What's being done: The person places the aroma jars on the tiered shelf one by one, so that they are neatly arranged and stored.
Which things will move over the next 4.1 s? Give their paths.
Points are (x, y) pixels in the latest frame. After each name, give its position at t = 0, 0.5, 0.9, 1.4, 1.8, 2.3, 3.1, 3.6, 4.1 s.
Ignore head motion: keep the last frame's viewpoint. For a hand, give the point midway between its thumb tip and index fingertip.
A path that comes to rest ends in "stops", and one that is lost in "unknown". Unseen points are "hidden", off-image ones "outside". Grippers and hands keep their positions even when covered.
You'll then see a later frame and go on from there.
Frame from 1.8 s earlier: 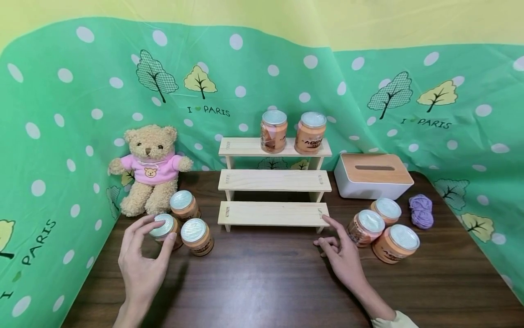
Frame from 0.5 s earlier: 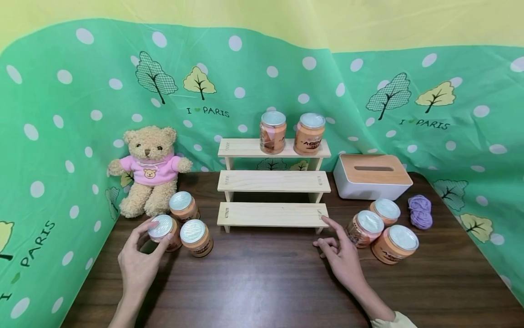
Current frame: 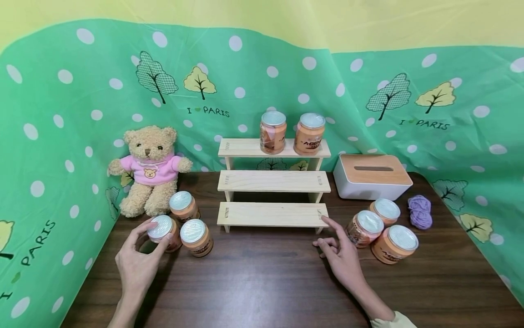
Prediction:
orange aroma jar with silver lid: (165, 232) (158, 232) (153, 227) (162, 214) (178, 204) (201, 195) (220, 171) (229, 157) (233, 148)
left hand: (168, 230) (161, 229) (155, 223) (166, 209) (183, 200) (208, 190) (227, 163) (237, 147) (240, 137)

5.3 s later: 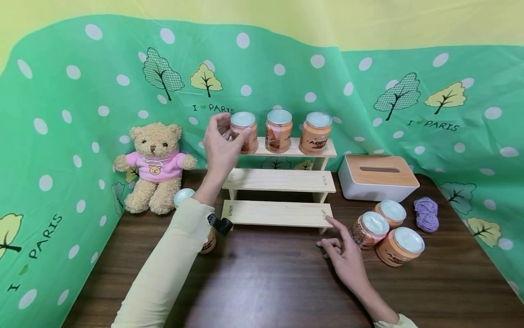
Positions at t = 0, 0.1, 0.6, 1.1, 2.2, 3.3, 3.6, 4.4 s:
left hand: (247, 120) (247, 120) (245, 119) (245, 121) (229, 158) (221, 200) (219, 205) (209, 219)

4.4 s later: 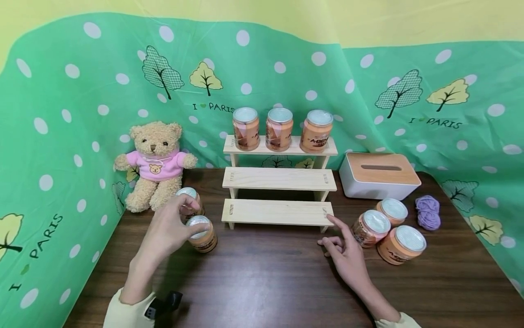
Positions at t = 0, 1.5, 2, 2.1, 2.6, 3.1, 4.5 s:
left hand: (209, 218) (194, 201) (195, 200) (195, 201) (190, 194) (190, 189) (194, 192)

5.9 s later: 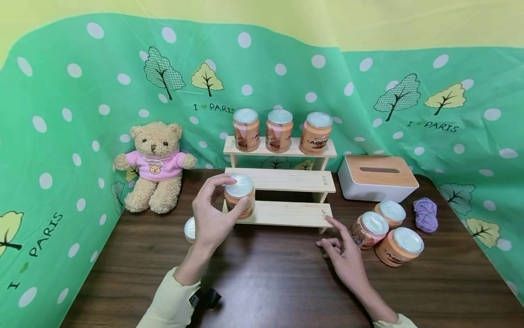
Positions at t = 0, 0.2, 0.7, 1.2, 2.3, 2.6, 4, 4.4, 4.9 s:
orange aroma jar with silver lid: (240, 195) (249, 194) (261, 187) (267, 181) (276, 172) (278, 168) stops
left hand: (249, 189) (258, 188) (269, 179) (276, 172) (282, 164) (282, 162) (283, 173) (281, 183) (271, 197)

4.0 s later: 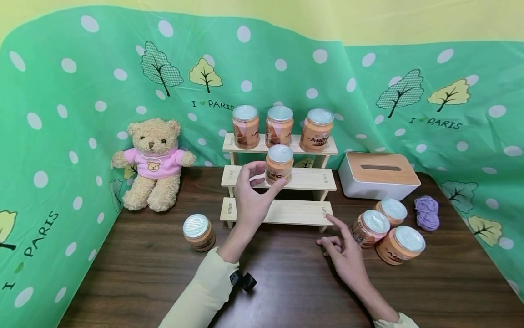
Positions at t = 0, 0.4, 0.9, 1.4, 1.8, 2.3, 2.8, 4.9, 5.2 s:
orange aroma jar with silver lid: (199, 232) (199, 232) (199, 232) (199, 232) (199, 232) (199, 232) (199, 233) (199, 223) (203, 217)
left hand: (283, 171) (281, 182) (271, 195) (250, 202) (227, 206) (210, 212) (212, 224) (208, 217) (214, 211)

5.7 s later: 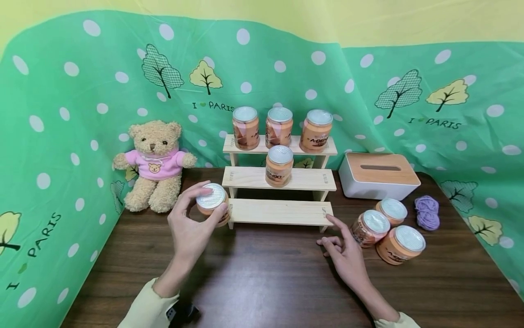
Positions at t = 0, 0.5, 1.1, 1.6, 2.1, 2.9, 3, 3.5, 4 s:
orange aroma jar with silver lid: (214, 204) (224, 191) (233, 181) (236, 179) (237, 173) (240, 166) (240, 166) stops
left hand: (225, 198) (235, 182) (245, 172) (247, 168) (245, 160) (240, 158) (239, 158) (241, 156) (238, 165)

